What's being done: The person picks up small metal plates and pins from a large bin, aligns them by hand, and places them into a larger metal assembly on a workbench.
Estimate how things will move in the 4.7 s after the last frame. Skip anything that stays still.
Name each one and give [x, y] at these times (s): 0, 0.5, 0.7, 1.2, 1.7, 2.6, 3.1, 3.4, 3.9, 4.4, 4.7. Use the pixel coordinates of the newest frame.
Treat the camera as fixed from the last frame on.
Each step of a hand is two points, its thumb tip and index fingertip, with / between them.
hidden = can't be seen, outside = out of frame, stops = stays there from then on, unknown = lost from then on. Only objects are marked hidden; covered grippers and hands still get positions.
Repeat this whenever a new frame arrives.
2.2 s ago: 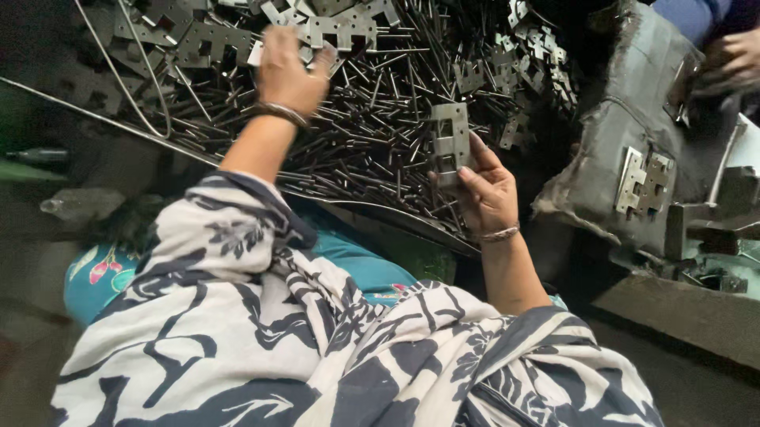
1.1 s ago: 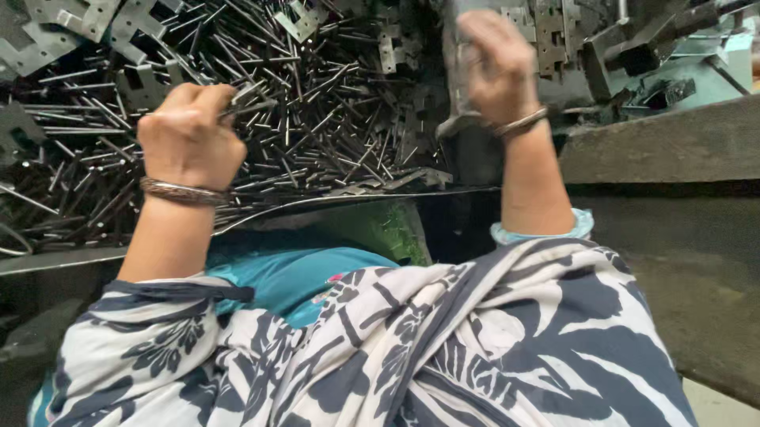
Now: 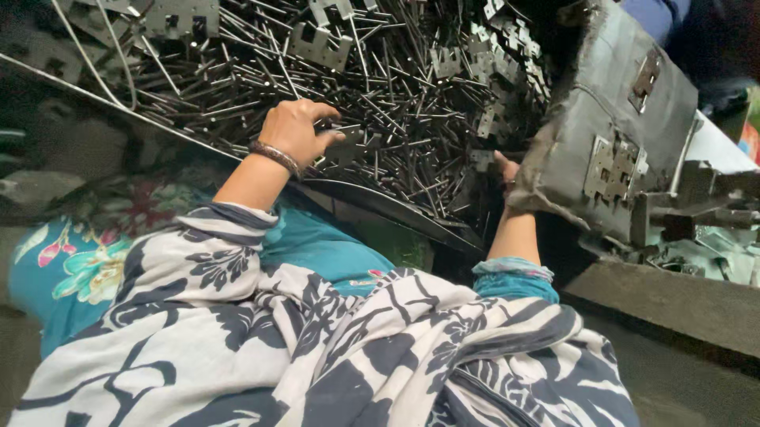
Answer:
notched metal hinge plate: [338, 140] [302, 54] [377, 61] [372, 73] [395, 153] hidden hidden hidden hidden hidden hidden
notched metal hinge plate: [482, 160] [464, 170] [440, 187] [471, 163] [411, 157] hidden hidden hidden hidden hidden hidden
notched metal hinge plate: hidden hidden hidden hidden hidden [381, 144] [321, 106] [297, 73] [270, 46] [392, 144] hidden
notched metal hinge plate: hidden hidden hidden hidden hidden hidden hidden [479, 180] [501, 169] [403, 175] [585, 137]
left hand: [340, 133]/[338, 101] [308, 71]/[303, 27] [380, 94]/[397, 71] [386, 80]/[386, 73] [413, 147]/[413, 151] [384, 172]/[394, 161] [306, 109]/[298, 91] [325, 81]/[331, 41] [314, 53]/[305, 51] [394, 137]/[400, 131] [383, 161]/[409, 139]
right hand: [492, 155]/[537, 146] [477, 162]/[489, 156] [448, 191]/[452, 168] [475, 173]/[484, 152] [403, 209]/[407, 172] [564, 146]/[563, 132] [484, 200]/[484, 175] [487, 174]/[492, 159] [524, 151]/[514, 134] [413, 183]/[423, 140] [576, 161]/[603, 144]

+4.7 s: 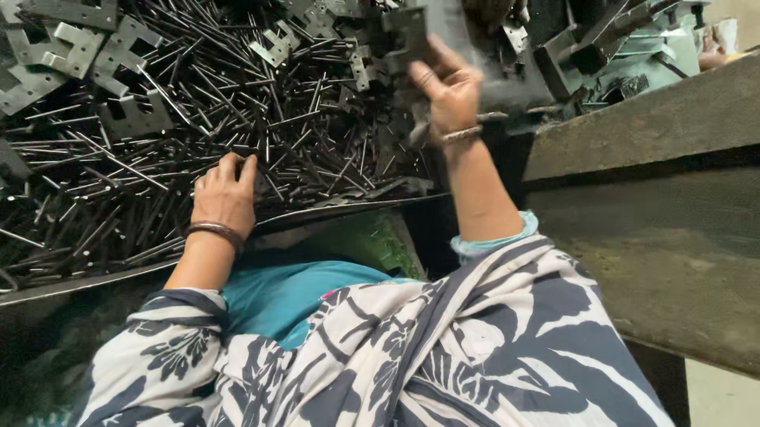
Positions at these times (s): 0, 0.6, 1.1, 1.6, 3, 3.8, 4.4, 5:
notched metal hinge plate: [407, 42] [449, 46] [449, 46] [449, 46] hidden hidden hidden hidden
notched metal hinge plate: [197, 188] [200, 181] [151, 183] [243, 149] hidden hidden hidden hidden
notched metal hinge plate: hidden hidden hidden hidden [222, 144] [160, 146] hidden hidden
left hand: [245, 186]/[251, 150] [207, 191]/[205, 174] [154, 166]/[159, 141] [258, 167]/[263, 155] [193, 155]/[198, 134] [154, 168]/[149, 149] [196, 179]/[208, 170] [204, 175]/[209, 171]
right hand: [415, 69]/[428, 37] [382, 147]/[392, 116] [334, 144]/[335, 135] [341, 116]/[344, 100] [458, 29]/[460, 40] [312, 178]/[287, 147] outside outside

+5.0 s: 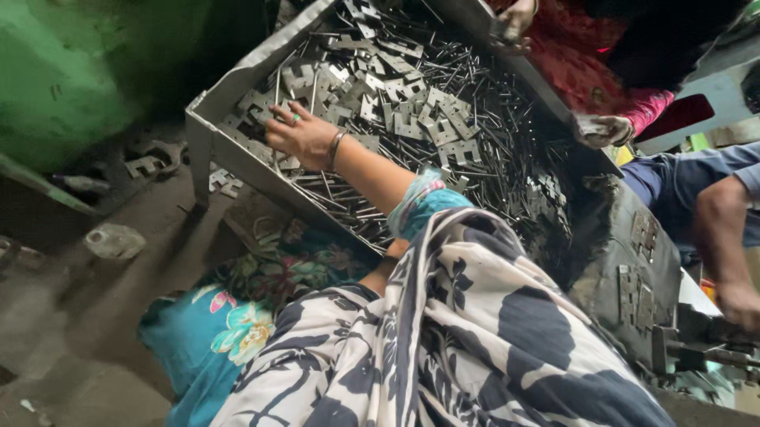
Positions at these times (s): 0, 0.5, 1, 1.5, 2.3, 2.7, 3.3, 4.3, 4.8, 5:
long U-shaped metal tongs: [294, 97] [357, 164] [449, 213] [456, 218] [578, 286] [464, 245] [466, 278] [532, 310] [574, 266] [576, 252]
notched metal hinge plate: hidden [441, 247] [439, 246] [430, 254] [417, 241] [395, 227] [402, 243] [401, 240] [408, 236] [408, 241]
left hand: [435, 257]/[435, 256] [432, 245]/[433, 242] [428, 247]/[428, 244] [419, 257]/[421, 253] [408, 249]/[416, 233] [386, 240]/[391, 218] [405, 249]/[409, 231] [410, 248]/[408, 231] [417, 241]/[417, 226] [416, 242]/[416, 229]
right hand: [301, 148]/[278, 137] [371, 195]/[348, 175] [459, 237]/[444, 224] [488, 273]/[467, 242] [544, 309]/[551, 262] [456, 283]/[480, 242] [468, 332]/[479, 280] [512, 363]/[536, 326] [550, 262]/[556, 273] [551, 252]/[556, 263]

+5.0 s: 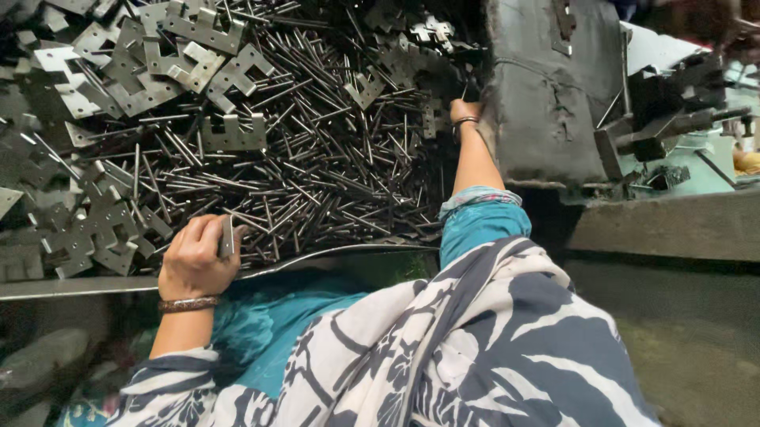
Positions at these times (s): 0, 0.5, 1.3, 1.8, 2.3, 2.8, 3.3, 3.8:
long U-shaped metal tongs: [464, 90] [454, 111] [405, 196] [402, 218] [356, 186] [431, 186] [324, 210] [444, 110]
notched metal hinge plate: [227, 237] [251, 228] [254, 233] [254, 237] [250, 226] [243, 239] [223, 251] [208, 259]
left hand: [239, 230]/[226, 217] [258, 225]/[248, 213] [267, 239]/[248, 227] [260, 236]/[248, 228] [259, 230]/[251, 224] [253, 241]/[243, 231] [231, 251]/[222, 244] [225, 246]/[215, 246]
right hand: [446, 102]/[460, 108] [445, 139]/[452, 144] [409, 250]/[427, 214] [419, 282]/[433, 219] [397, 240]/[393, 175] [459, 224]/[462, 213] [313, 203]/[319, 191] [438, 103]/[448, 97]

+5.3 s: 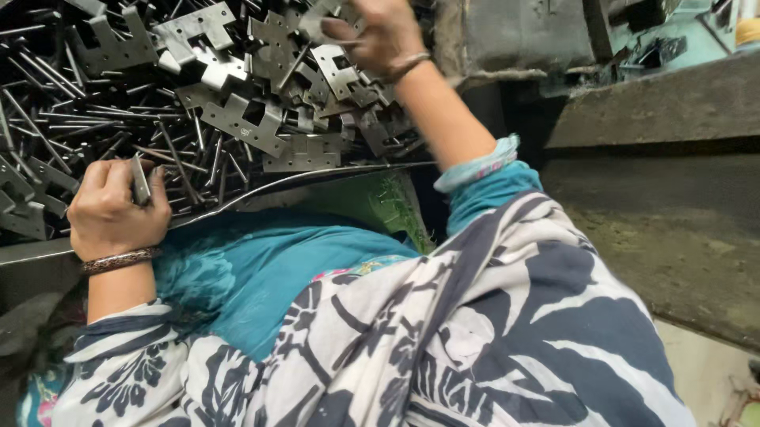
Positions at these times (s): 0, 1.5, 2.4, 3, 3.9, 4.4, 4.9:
long U-shaped metal tongs: [344, 36] [404, 47] hidden hidden [231, 107] [219, 43] outside
notched metal hinge plate: [141, 180] [167, 175] [159, 168] [173, 170] [160, 165] stops
left hand: [150, 184]/[142, 180] [173, 178]/[161, 173] [170, 176]/[155, 173] [172, 187]/[159, 169] [159, 186]/[153, 172] [154, 186]/[158, 171] [151, 188]/[152, 172]
right hand: [324, 26]/[338, 2] [403, 51]/[413, 46] unknown

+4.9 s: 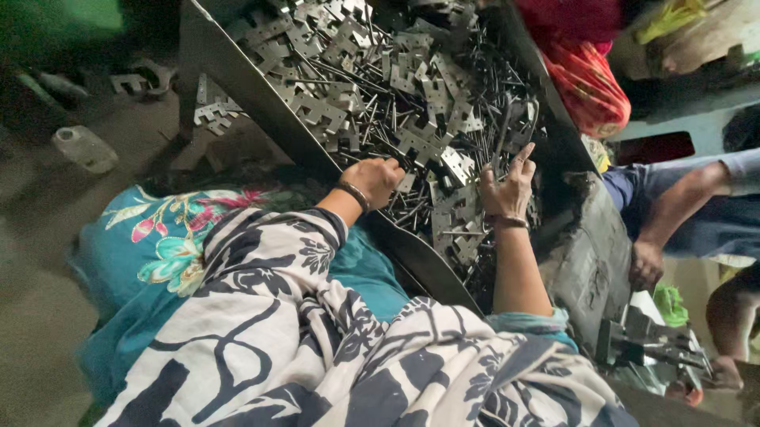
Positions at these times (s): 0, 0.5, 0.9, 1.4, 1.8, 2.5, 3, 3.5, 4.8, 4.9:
long U-shaped metal tongs: [513, 130] [392, 5] outside [356, 80] [459, 152] [313, 43] [366, 97] [430, 150] [387, 132] [397, 133]
notched metal hinge plate: [406, 183] [416, 187] [414, 189] [411, 191] [409, 193] [402, 197] [397, 199] [400, 200] hidden hidden
left hand: [385, 185]/[393, 180] [397, 188]/[402, 184] [411, 193]/[410, 191] [397, 192]/[399, 193] [393, 198]/[397, 194] [407, 199]/[404, 194] [381, 197]/[384, 196] [386, 192]/[392, 189] [372, 197]/[384, 194] [374, 195]/[387, 192]
right hand: [479, 173]/[526, 148] [406, 68]/[413, 46] [364, 36]/[381, 31] [400, 131]/[393, 77] [479, 194]/[487, 150] [328, 80]/[335, 41] [411, 143]/[401, 86] [462, 199]/[461, 141] [432, 171]/[425, 128] [445, 185]/[440, 136]

